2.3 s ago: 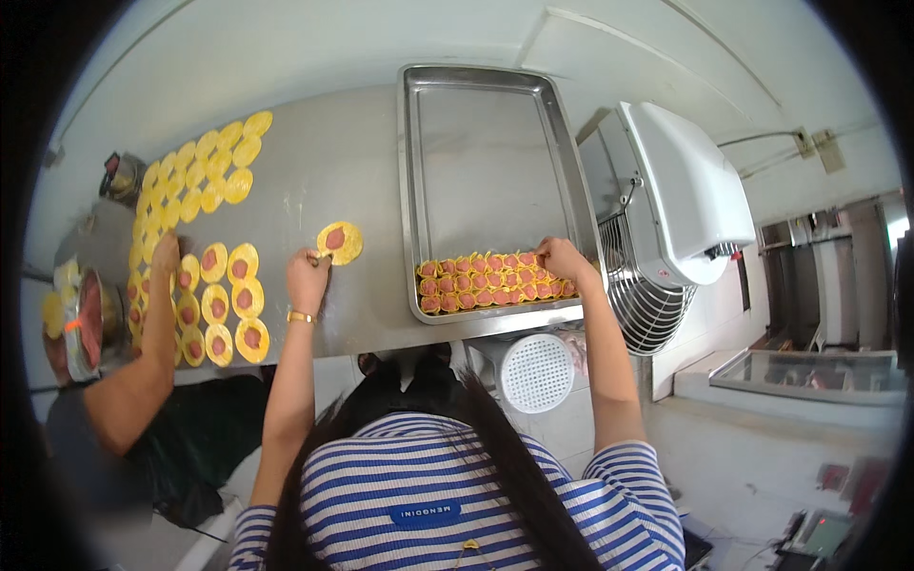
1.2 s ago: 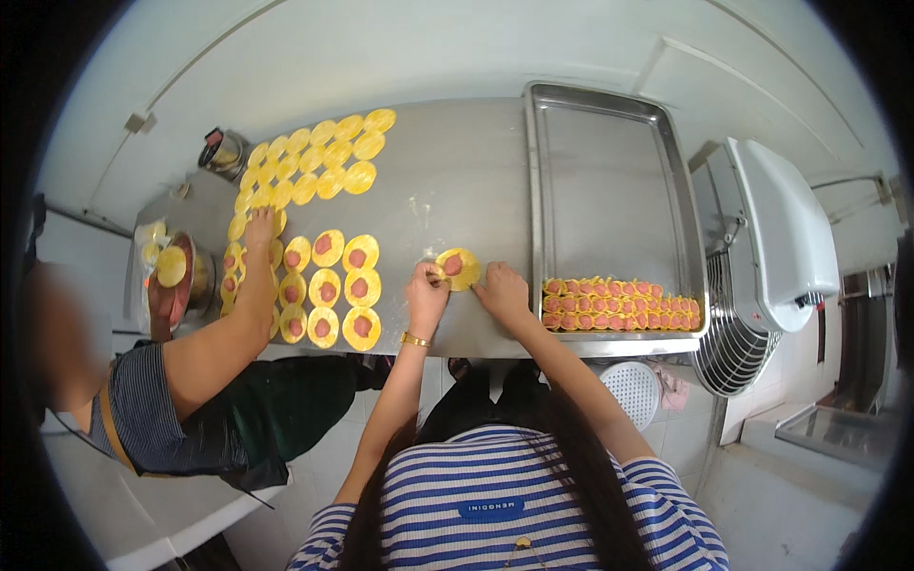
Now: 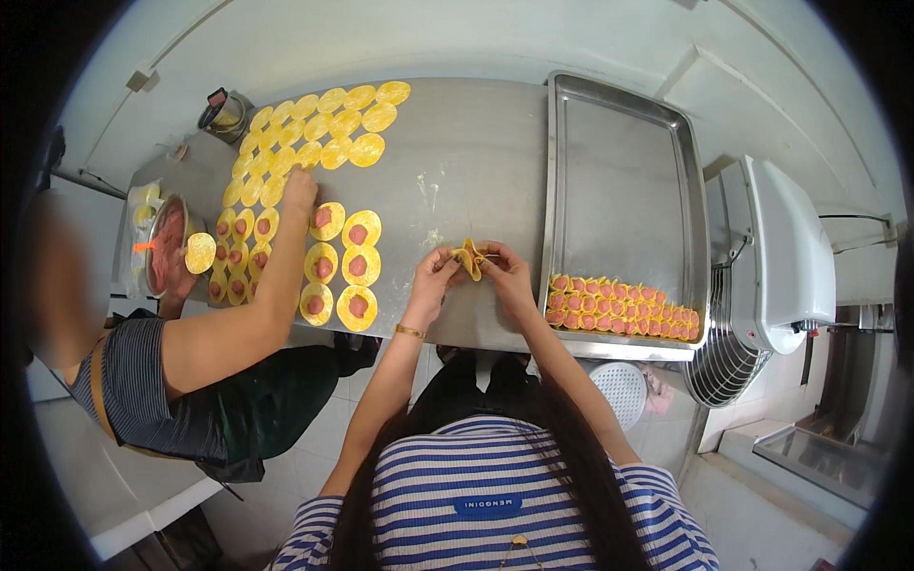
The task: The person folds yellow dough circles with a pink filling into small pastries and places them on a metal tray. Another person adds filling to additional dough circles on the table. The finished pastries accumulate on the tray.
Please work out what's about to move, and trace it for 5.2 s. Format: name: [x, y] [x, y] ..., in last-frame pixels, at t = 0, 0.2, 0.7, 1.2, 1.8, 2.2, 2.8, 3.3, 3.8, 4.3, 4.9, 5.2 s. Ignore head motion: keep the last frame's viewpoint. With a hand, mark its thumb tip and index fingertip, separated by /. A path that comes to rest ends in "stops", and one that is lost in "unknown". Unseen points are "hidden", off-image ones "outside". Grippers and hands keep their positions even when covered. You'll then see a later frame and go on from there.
yellow dough circle with pink filling: [470, 260] [470, 256] [469, 263] [474, 282] [473, 287] [476, 287] [482, 284] [482, 280] [484, 279] [516, 270] [671, 286] [672, 293]
left hand: [457, 259]/[460, 251] [456, 255]/[461, 249] [456, 274]/[451, 264] [473, 292]/[466, 284] [479, 297]/[471, 284] [480, 296]/[471, 283] [480, 297]/[473, 282] [479, 291]/[476, 276] [481, 290]/[475, 277] [458, 296]/[451, 285] [456, 294]/[447, 291] [462, 297]/[452, 294]
right hand: [481, 260]/[479, 247] [482, 256]/[479, 246] [484, 266]/[483, 253] [491, 282]/[484, 265] [489, 287]/[480, 279] [492, 290]/[481, 278] [497, 286]/[486, 266] [502, 278]/[493, 266] [495, 287]/[485, 270] [519, 276]/[513, 260] [661, 291]/[658, 279] [662, 296]/[658, 286]

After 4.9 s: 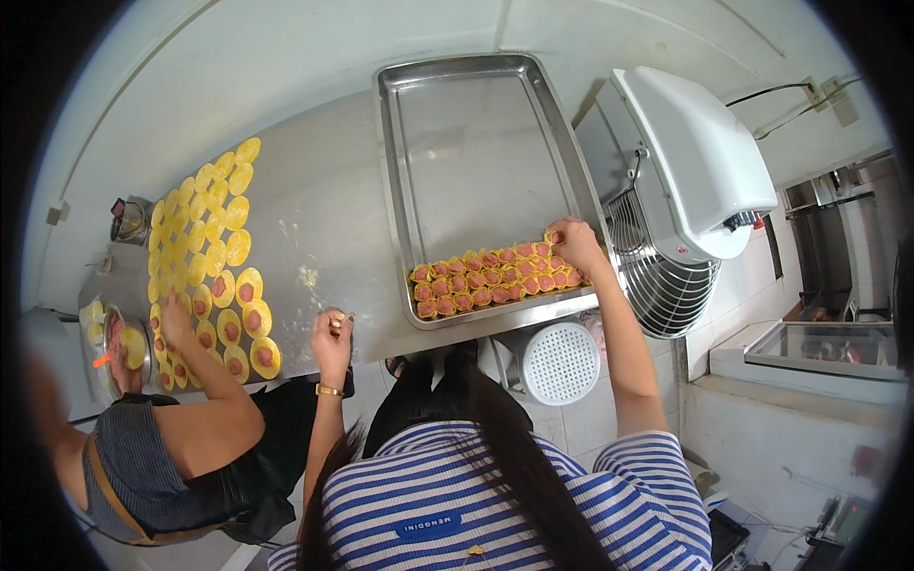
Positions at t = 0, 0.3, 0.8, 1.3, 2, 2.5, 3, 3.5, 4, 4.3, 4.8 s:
yellow dough circle with pink filling: [249, 288] [249, 288] [249, 288] [249, 288] [249, 288] [249, 288] [249, 288] [259, 287] [304, 266] [317, 264] [326, 272]
left hand: [348, 320]/[339, 320] [354, 321]/[344, 322] [354, 322]/[345, 322] [389, 282]/[392, 268] [522, 244]/[529, 243] [519, 248]/[521, 239] [259, 285]/[260, 280] [238, 301]/[241, 303] [286, 270]/[284, 270] [303, 271]/[300, 264] [318, 281]/[320, 266]
right hand: [558, 244]/[550, 234] [561, 250]/[552, 241] [562, 244]/[549, 239] [563, 244]/[547, 234] [550, 250]/[540, 244] [552, 244]/[547, 245] [497, 225]/[477, 207] [301, 294]/[277, 284] [333, 274]/[320, 263] [338, 255]/[337, 244] [337, 265]/[333, 258]

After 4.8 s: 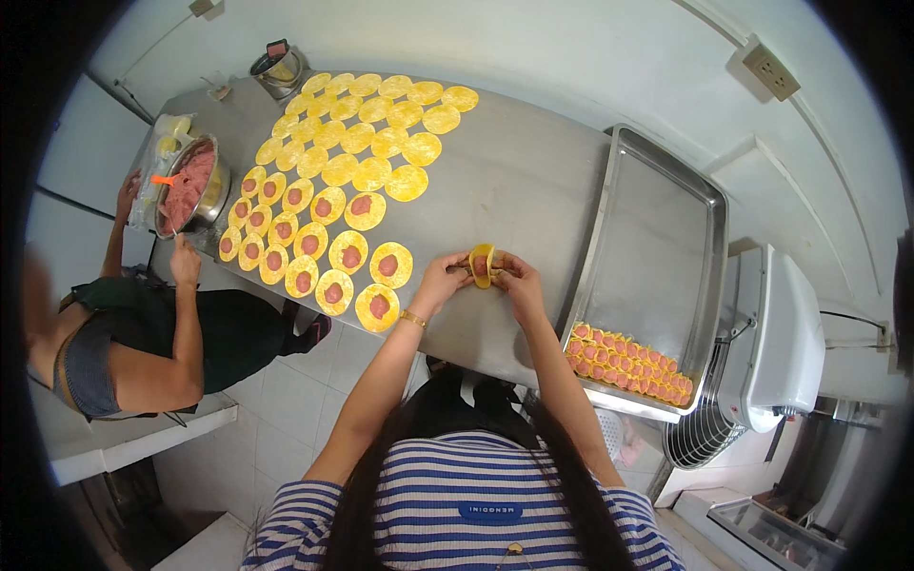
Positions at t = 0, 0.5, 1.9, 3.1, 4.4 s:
yellow dough circle with pink filling: [483, 266] [492, 263] [506, 309] [505, 305] [511, 309]
left hand: [468, 267]/[473, 253] [475, 268]/[475, 264] [503, 317]/[501, 300] [501, 313]/[501, 297] [506, 316]/[504, 305]
right hand: [497, 267]/[494, 257] [505, 270]/[504, 259] [523, 312]/[518, 303] [517, 311]/[512, 292] [526, 314]/[516, 297]

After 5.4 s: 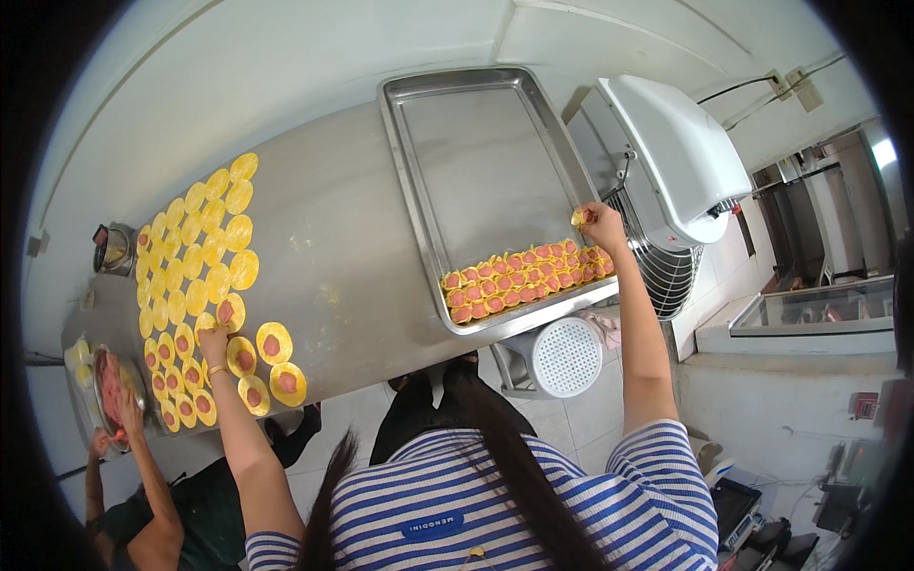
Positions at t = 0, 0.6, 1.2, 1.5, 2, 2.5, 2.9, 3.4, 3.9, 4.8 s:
yellow dough circle with pink filling: [583, 217] [578, 236] [579, 244] stops
yellow dough circle with pink filling: [228, 313] [217, 305] [229, 287] [265, 283] [309, 285] [353, 292] [378, 311] [377, 309] [368, 304] [390, 324]
left hand: [225, 328]/[219, 333] [203, 317]/[207, 309] [213, 304]/[218, 293] [247, 300]/[252, 288] [293, 299]/[298, 287] [343, 301]/[338, 279] [366, 324]/[365, 306] [370, 315]/[370, 308] [365, 321]/[359, 306] [400, 330]/[386, 318]
right hand: [582, 229]/[581, 211] [577, 243]/[571, 235] [581, 255]/[572, 243] [581, 245]/[571, 238] [586, 241]/[569, 235] [428, 265]/[414, 261] [394, 292]/[388, 290] [396, 303]/[392, 296] [396, 302]/[388, 291] [409, 314]/[399, 304]

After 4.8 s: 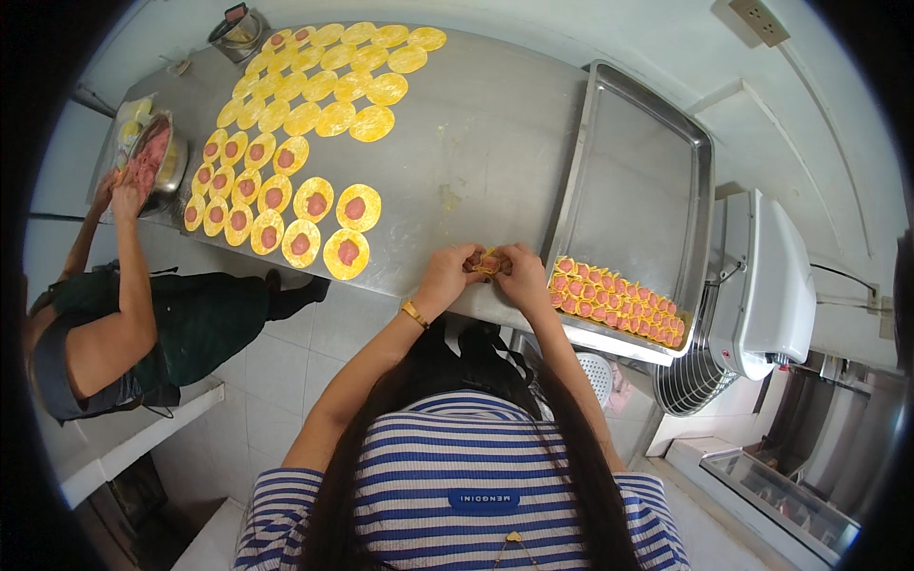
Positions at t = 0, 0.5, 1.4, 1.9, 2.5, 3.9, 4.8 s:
yellow dough circle with pink filling: [487, 264] [487, 259] [491, 257] [490, 245] [594, 253] [674, 309] hidden
left hand: [484, 274]/[479, 255] [488, 266]/[478, 255] [484, 265]/[479, 251] [480, 254]/[478, 242] [460, 235]/[470, 235] [447, 258]/[454, 256] [293, 185]/[294, 184]
right hand: [501, 266]/[497, 251] [501, 261]/[496, 246] [503, 261]/[498, 244] [502, 254]/[496, 236] [586, 262]/[589, 244] [672, 309]/[663, 296] [688, 300]/[684, 277]

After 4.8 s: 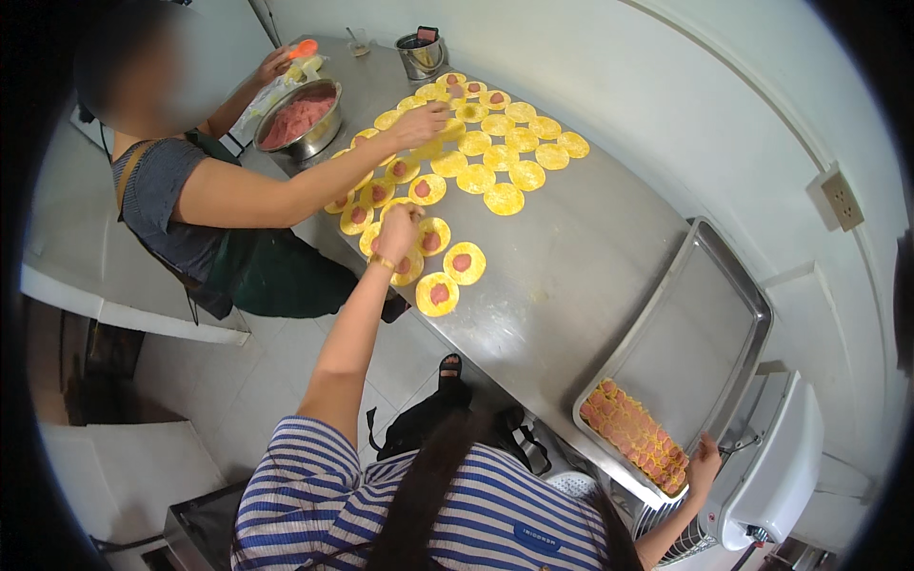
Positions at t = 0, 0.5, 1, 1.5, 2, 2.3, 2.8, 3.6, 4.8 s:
yellow dough circle with pink filling: [426, 190] [432, 196] [459, 199] [539, 326] [542, 324] [544, 317] [543, 332] [540, 345] [540, 341]
left hand: [418, 214]/[419, 213] [409, 180]/[404, 174] [440, 194]/[448, 193] [520, 312]/[528, 310] [525, 321]/[530, 314] [530, 322]/[531, 313] [527, 335]/[529, 328] [531, 352]/[530, 340] [531, 347]/[530, 336]
right hand: [698, 455]/[703, 433] [641, 405]/[643, 384] [582, 347]/[583, 333] [550, 333]/[547, 326] [549, 333]/[552, 326] [548, 335]/[553, 323] [546, 348]/[556, 325] [546, 354]/[546, 342] [548, 349]/[545, 337]

